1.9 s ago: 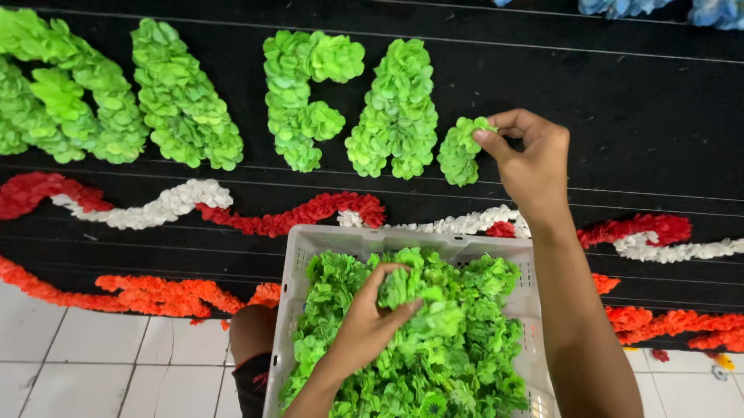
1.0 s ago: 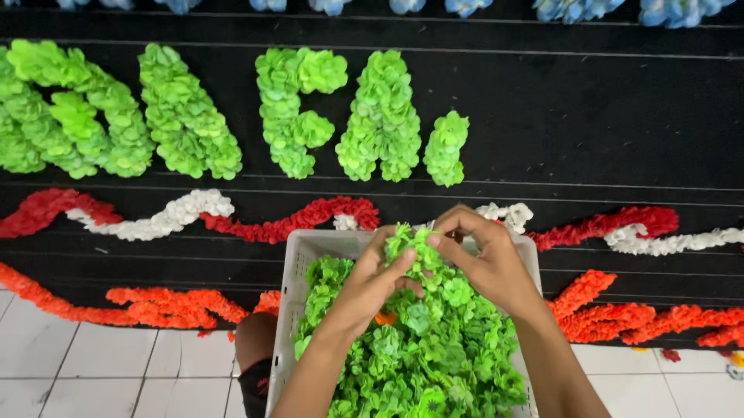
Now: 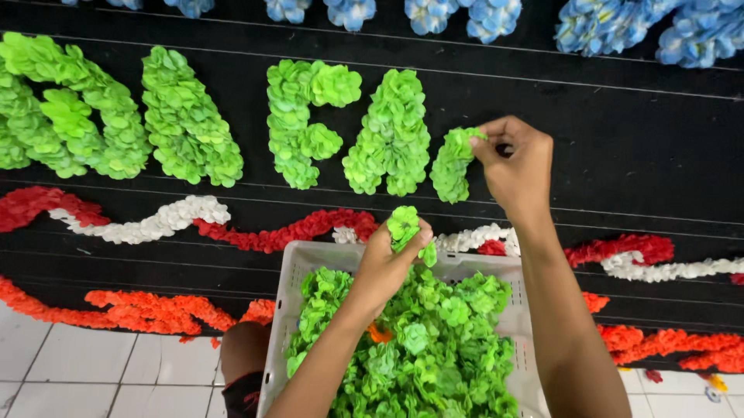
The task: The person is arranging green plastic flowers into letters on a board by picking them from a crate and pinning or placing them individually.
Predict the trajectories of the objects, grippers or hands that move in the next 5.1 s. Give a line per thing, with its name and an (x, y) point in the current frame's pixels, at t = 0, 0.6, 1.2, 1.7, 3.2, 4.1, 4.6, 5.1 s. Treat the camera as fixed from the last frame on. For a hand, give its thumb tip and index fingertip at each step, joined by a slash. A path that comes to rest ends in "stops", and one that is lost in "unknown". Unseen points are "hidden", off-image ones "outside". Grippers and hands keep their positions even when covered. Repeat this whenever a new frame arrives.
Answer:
green plastic flower: hidden hidden (435, 212) (451, 204) (472, 128) (479, 118) hidden hidden
pale green plastic flower: hidden hidden hidden hidden (394, 202) (473, 151) (474, 113) (483, 119)
bright green plastic flower: hidden hidden hidden hidden (408, 214) (406, 228) (422, 203) (419, 183)
left hand: (429, 230)/(427, 226) (444, 226)/(439, 217) (421, 207)/(427, 213) (422, 212)/(423, 200) (399, 205)/(409, 179) (400, 216)/(400, 205) (420, 219)/(436, 190) (422, 196)/(413, 195)
right hand: (474, 141)/(475, 133) (468, 135)/(485, 138) (445, 220)/(448, 214) (444, 209)/(447, 197) (478, 139)/(478, 133) (480, 157)/(485, 147) (482, 111)/(489, 108) (480, 125)/(487, 109)

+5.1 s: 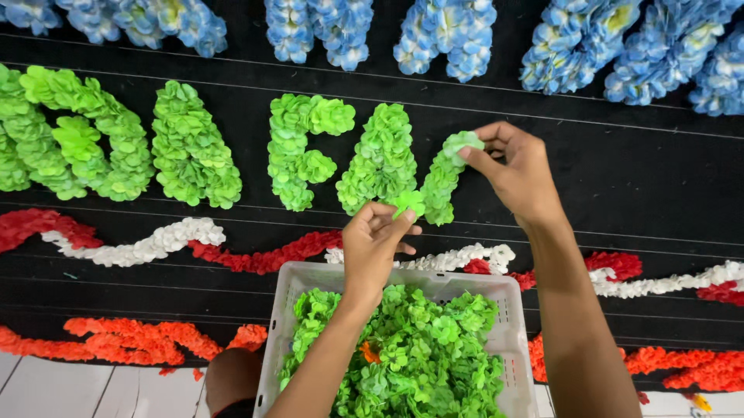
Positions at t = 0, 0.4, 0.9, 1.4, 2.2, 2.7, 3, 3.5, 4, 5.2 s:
bright green plastic flower: (408, 203) (404, 221) hidden hidden hidden hidden hidden hidden hidden hidden
green plastic flower: hidden hidden hidden hidden (425, 382) (469, 206) (476, 135) (473, 124) (469, 122) hidden
green plastic flower: hidden hidden hidden hidden hidden (388, 354) (383, 331) (403, 323) (420, 284) (473, 124)
left hand: (411, 215)/(402, 215) (402, 233)/(394, 228) (390, 363)/(402, 340) (385, 412)/(398, 383) (413, 364)/(416, 348) (383, 335)/(386, 324) (389, 336)/(393, 317) (390, 306)/(414, 306) (428, 300)/(410, 269) (422, 282)/(418, 278)
right hand: (462, 151)/(468, 137) (469, 150)/(483, 157) (429, 352)/(418, 347) (456, 400)/(439, 390) (429, 390)/(423, 372) (470, 210)/(476, 195) (477, 136)/(480, 131) (477, 121)/(490, 158) (425, 303)/(430, 303) (443, 303)/(442, 294)

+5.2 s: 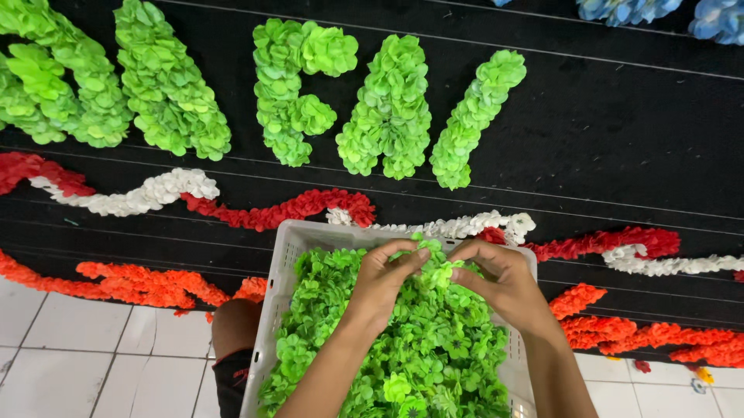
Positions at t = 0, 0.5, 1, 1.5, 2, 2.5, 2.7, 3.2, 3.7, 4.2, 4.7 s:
green plastic flower: (439, 273) (475, 188) (467, 172) (469, 175) (469, 175) hidden hidden hidden hidden hidden hidden
green plastic flower: hidden (414, 235) (428, 223) (444, 222) (486, 200) (480, 170) (482, 172) (482, 172) hidden hidden hidden
green plastic flower: hidden hidden hidden hidden (398, 203) (437, 221) (451, 218) (499, 210) (482, 186) (480, 177) (480, 177)
left hand: (429, 251)/(425, 246) (406, 244)/(410, 225) (421, 237)/(413, 218) (427, 233)/(428, 221) (398, 212)/(385, 186) (434, 230)/(428, 212) (448, 231)/(446, 205) (481, 192)/(487, 163) (462, 178)/(458, 170) (392, 295)/(407, 280) (433, 310)/(437, 307)
right hand: (450, 275)/(449, 265) (479, 192)/(482, 188) (465, 178)/(482, 186) (449, 230)/(446, 217) (485, 204)/(492, 198) (482, 174)/(488, 177) (443, 234)/(452, 221) (498, 214)/(500, 204) (485, 190)/(489, 185) (475, 195)/(483, 203) (472, 326)/(468, 317)

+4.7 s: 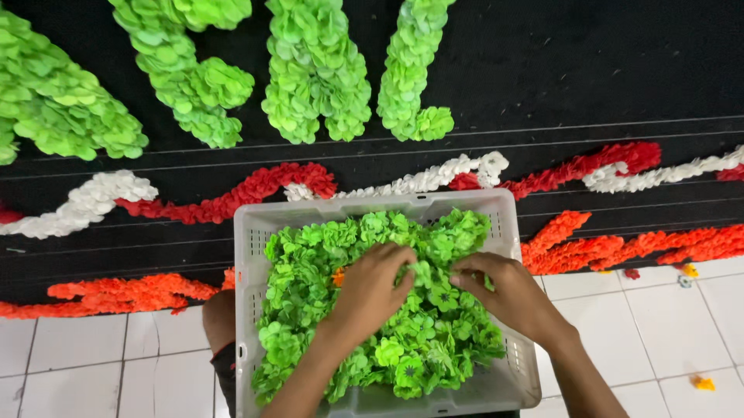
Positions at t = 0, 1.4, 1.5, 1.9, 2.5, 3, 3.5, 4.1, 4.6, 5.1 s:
green plastic flower: hidden hidden hidden hidden (449, 343) (443, 332) (457, 184) (455, 107) (444, 108) (445, 114)
left hand: (412, 272)/(415, 269) (362, 315)/(368, 300) (356, 318)/(361, 302) (430, 400)/(435, 384) (404, 346)/(412, 328) (437, 341)/(437, 322) (357, 340)/(345, 305) (327, 357)/(310, 317) (322, 346)/(308, 310) (286, 329)/(242, 288)
right hand: (454, 281)/(449, 272) (457, 287)/(444, 277) (458, 317)/(440, 308) (476, 354)/(461, 354) (464, 350)/(461, 339) (460, 319)/(456, 312) (463, 184)/(468, 180) (455, 104)/(465, 109) (449, 113)/(468, 124) (423, 126)/(455, 160)

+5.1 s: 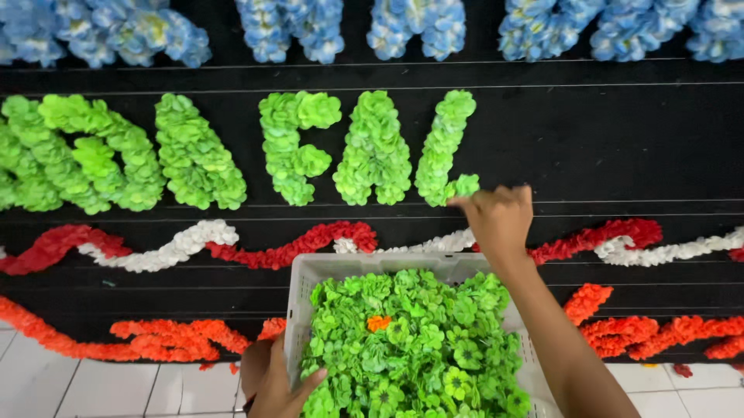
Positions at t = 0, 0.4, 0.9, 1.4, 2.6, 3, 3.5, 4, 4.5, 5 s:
white plastic crate of green flowers: (418, 358) (422, 355) (421, 349) (434, 377) (526, 349) stops
green plastic flower: hidden hidden hidden hidden hidden (502, 305) (512, 303) (548, 306) (532, 272) (545, 250)
left hand: (323, 370)/(287, 328) (318, 359)/(302, 337) (317, 366)/(310, 334) (325, 404)/(311, 369) (461, 341)/(448, 306) (474, 307)/(465, 290) (507, 300)/(500, 290) (464, 281)/(467, 284) (515, 300)/(513, 289) (509, 315)/(507, 308)
right hand: (450, 195)/(477, 222) (482, 193)/(489, 211) (481, 220)/(488, 208) (589, 304)/(577, 305) (471, 291)/(456, 282) (510, 300)/(500, 282) (514, 306)/(508, 285) (559, 303)/(551, 293) (535, 278)/(532, 267) (540, 255)/(540, 243)

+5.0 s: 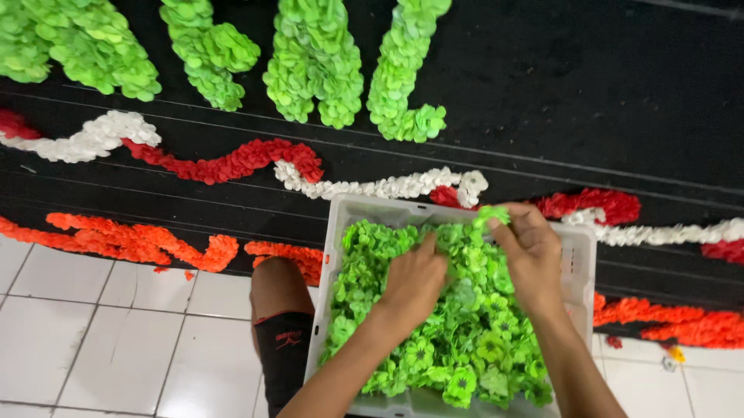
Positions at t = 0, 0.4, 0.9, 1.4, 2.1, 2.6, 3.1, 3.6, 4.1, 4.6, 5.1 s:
green plastic flower: (492, 217) (468, 158) (468, 137) (465, 133) (465, 133) hidden hidden hidden hidden hidden hidden
green plastic flower: hidden (445, 229) (431, 210) (458, 170) (472, 120) (460, 125) (460, 125) hidden hidden hidden hidden
green plastic flower: hidden hidden hidden (412, 201) (428, 194) (436, 188) (472, 136) (469, 125) (465, 118) (465, 118) hidden
green plastic flower: hidden hidden hidden hidden hidden hidden (406, 198) (406, 190) (443, 179) (473, 118) (471, 109)
left hand: (441, 279)/(442, 271) (445, 232)/(445, 223) (431, 210)/(428, 197) (422, 189)/(415, 189) (427, 201)/(423, 192) (436, 196)/(431, 185) (409, 207)/(397, 173) (404, 198)/(405, 180) (436, 188)/(438, 161) (441, 186)/(460, 135) (395, 211)/(414, 182)
right hand: (487, 222)/(491, 208) (477, 156)/(473, 154) (476, 138)/(485, 135) (461, 171)/(468, 167) (476, 122)/(484, 116) (464, 124)/(481, 123) (468, 146)/(463, 139) (476, 124)/(480, 117) (443, 185)/(446, 178) (481, 121)/(482, 115) (476, 114)/(488, 128)

